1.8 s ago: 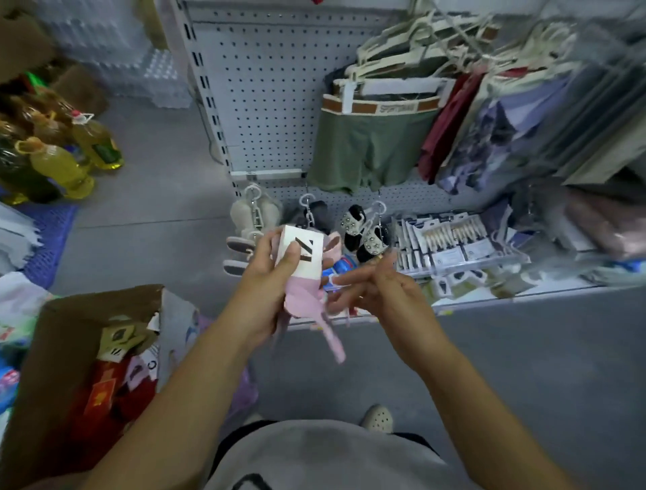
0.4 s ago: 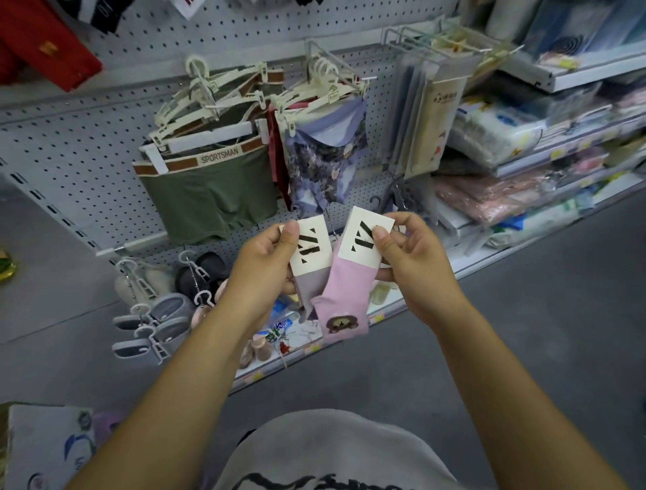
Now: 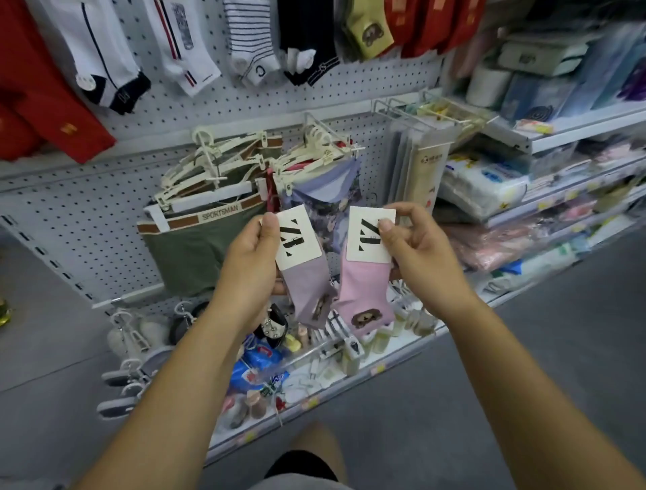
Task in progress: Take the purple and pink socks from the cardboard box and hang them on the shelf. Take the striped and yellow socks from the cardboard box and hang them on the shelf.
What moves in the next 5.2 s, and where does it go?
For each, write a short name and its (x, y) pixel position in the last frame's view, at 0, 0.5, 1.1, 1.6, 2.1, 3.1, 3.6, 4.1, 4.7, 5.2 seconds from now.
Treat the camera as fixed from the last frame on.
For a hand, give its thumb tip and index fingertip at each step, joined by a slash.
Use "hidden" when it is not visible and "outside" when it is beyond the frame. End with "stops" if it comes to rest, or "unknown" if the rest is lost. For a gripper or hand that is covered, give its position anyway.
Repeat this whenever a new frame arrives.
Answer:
pink bear socks: (367, 271) (393, 109) (402, 2) outside outside hidden hidden hidden hidden hidden
purple bear socks: (305, 267) (351, 113) (360, 23) (364, 16) (385, 10) outside outside outside hidden hidden
left hand: (271, 213)/(294, 226) (337, 61)/(339, 68) outside outside outside outside outside (332, 102)/(306, 85) (133, 439)/(104, 451) outside
right hand: (382, 219)/(380, 216) (411, 50)/(401, 61) outside outside outside outside outside (360, 103)/(349, 91) (202, 369)/(187, 354) outside

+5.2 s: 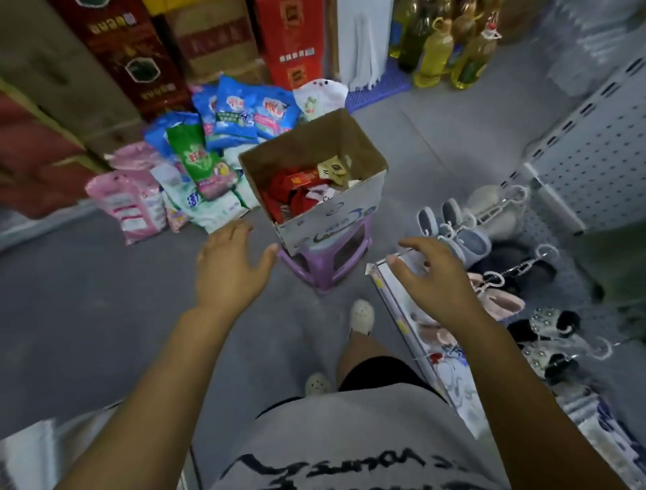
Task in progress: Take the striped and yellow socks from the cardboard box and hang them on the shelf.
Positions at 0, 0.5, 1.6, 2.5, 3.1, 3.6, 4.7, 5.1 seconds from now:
white striped socks: (325, 194) (325, 194) (312, 173) (290, 184) (293, 168) (290, 144) (543, 371) outside
yellow bear socks: (333, 170) (333, 170) (333, 170) (333, 170) (338, 166) (342, 165) (530, 464) outside
left hand: (274, 247)/(251, 228) (281, 190)/(253, 192) (273, 177)/(261, 182) (288, 185)/(291, 190) (291, 171)/(288, 172) (289, 143)/(286, 136) (522, 372)/(538, 358) outside
right hand: (389, 260)/(397, 246) (339, 146)/(342, 146) (312, 163)/(316, 172) (328, 173)/(328, 175) (335, 161)/(340, 166) (341, 158)/(359, 146) outside outside

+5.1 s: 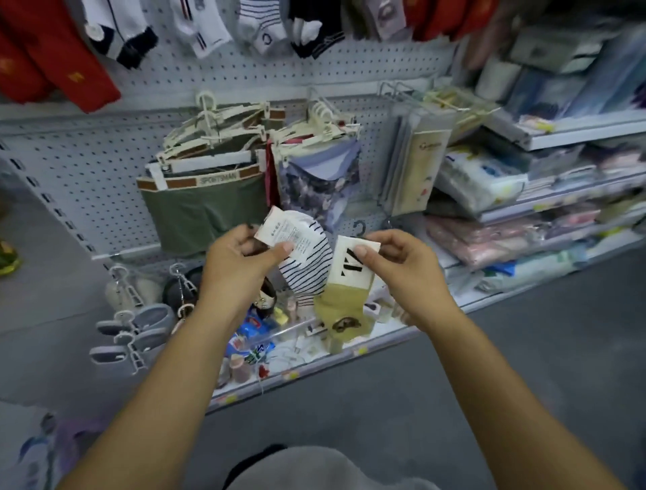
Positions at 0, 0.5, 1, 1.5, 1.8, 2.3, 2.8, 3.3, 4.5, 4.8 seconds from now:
white striped socks: (302, 253) (297, 171) (198, 71) (196, 60) outside outside outside outside stops
yellow bear socks: (347, 289) (358, 176) (240, 89) (234, 68) (271, 33) outside (302, 3) (304, 21) outside outside
left hand: (291, 247)/(280, 235) (286, 107)/(285, 97) (169, 8)/(174, 12) outside outside outside outside outside outside outside
right hand: (358, 246)/(361, 242) (357, 117)/(351, 124) (229, 22)/(230, 32) (242, 3)/(244, 18) outside outside outside outside outside outside

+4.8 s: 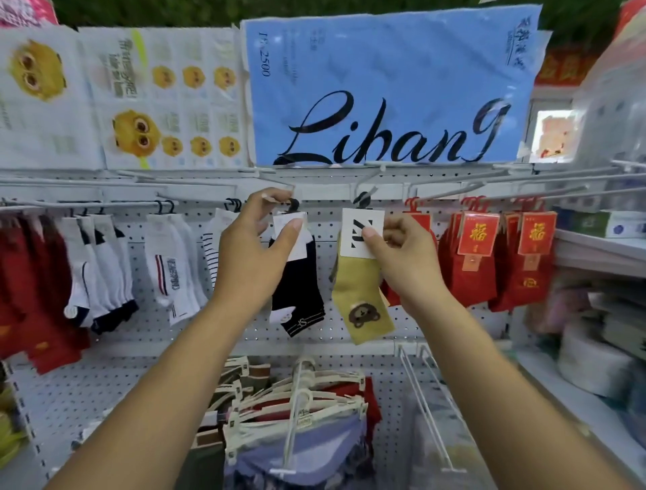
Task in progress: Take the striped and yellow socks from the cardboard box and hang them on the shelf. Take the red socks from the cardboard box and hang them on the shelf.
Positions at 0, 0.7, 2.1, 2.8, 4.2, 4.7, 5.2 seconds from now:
left hand: (296, 220)/(292, 199) (256, 326)/(246, 286) unknown
right hand: (365, 228)/(373, 226) (322, 322)/(340, 290) unknown

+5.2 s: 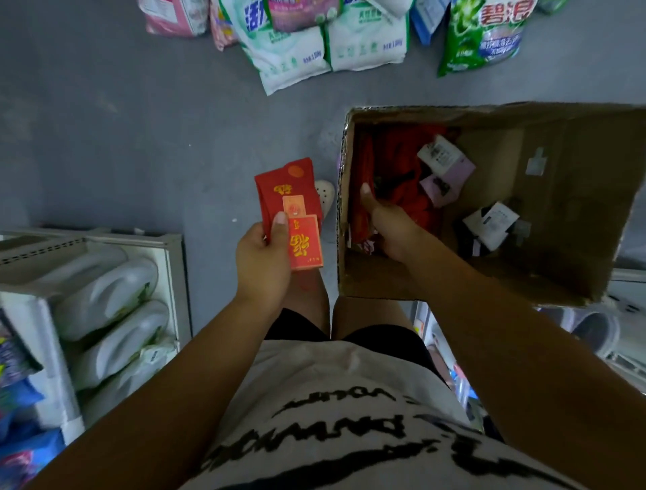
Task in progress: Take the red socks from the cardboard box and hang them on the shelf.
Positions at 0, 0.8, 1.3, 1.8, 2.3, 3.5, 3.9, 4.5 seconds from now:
red socks with gold character: (293, 212) (391, 282) outside outside outside outside outside outside
red socks with orange sticker: (362, 197) (512, 318) outside outside outside outside outside outside
left hand: (277, 214)/(290, 222) (366, 263)/(375, 232) outside/(439, 451) outside outside unknown
right hand: (359, 185)/(351, 197) (501, 381)/(497, 346) outside outside outside outside outside outside

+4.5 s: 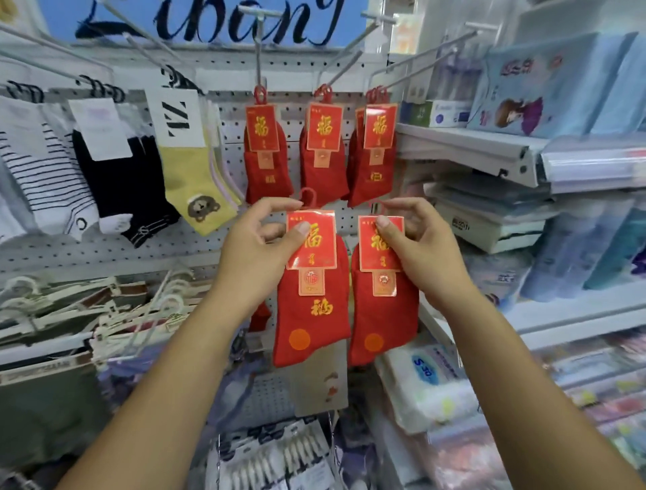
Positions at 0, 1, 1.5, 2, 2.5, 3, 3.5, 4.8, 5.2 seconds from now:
red socks with gold character: (312, 286) (289, 240) (272, 224) (280, 263) (337, 269) (341, 224) (288, 161) (260, 155) (260, 155)
red socks with orange sticker: (383, 288) (357, 209) (333, 152) (329, 148) stops
left hand: (305, 222)/(301, 208) (274, 186)/(270, 173) (260, 171)/(254, 158) (265, 203)/(261, 194) (319, 211)/(318, 203) (275, 129)/(248, 106) (256, 76)/(249, 63) (178, 230)/(173, 190) outside
right hand: (379, 218)/(384, 207) (361, 145)/(360, 137) (338, 96)/(341, 84) (346, 137)/(357, 123) (342, 215)/(339, 221) (349, 182)/(347, 180) (299, 112)/(301, 115) (248, 196)/(251, 172) outside

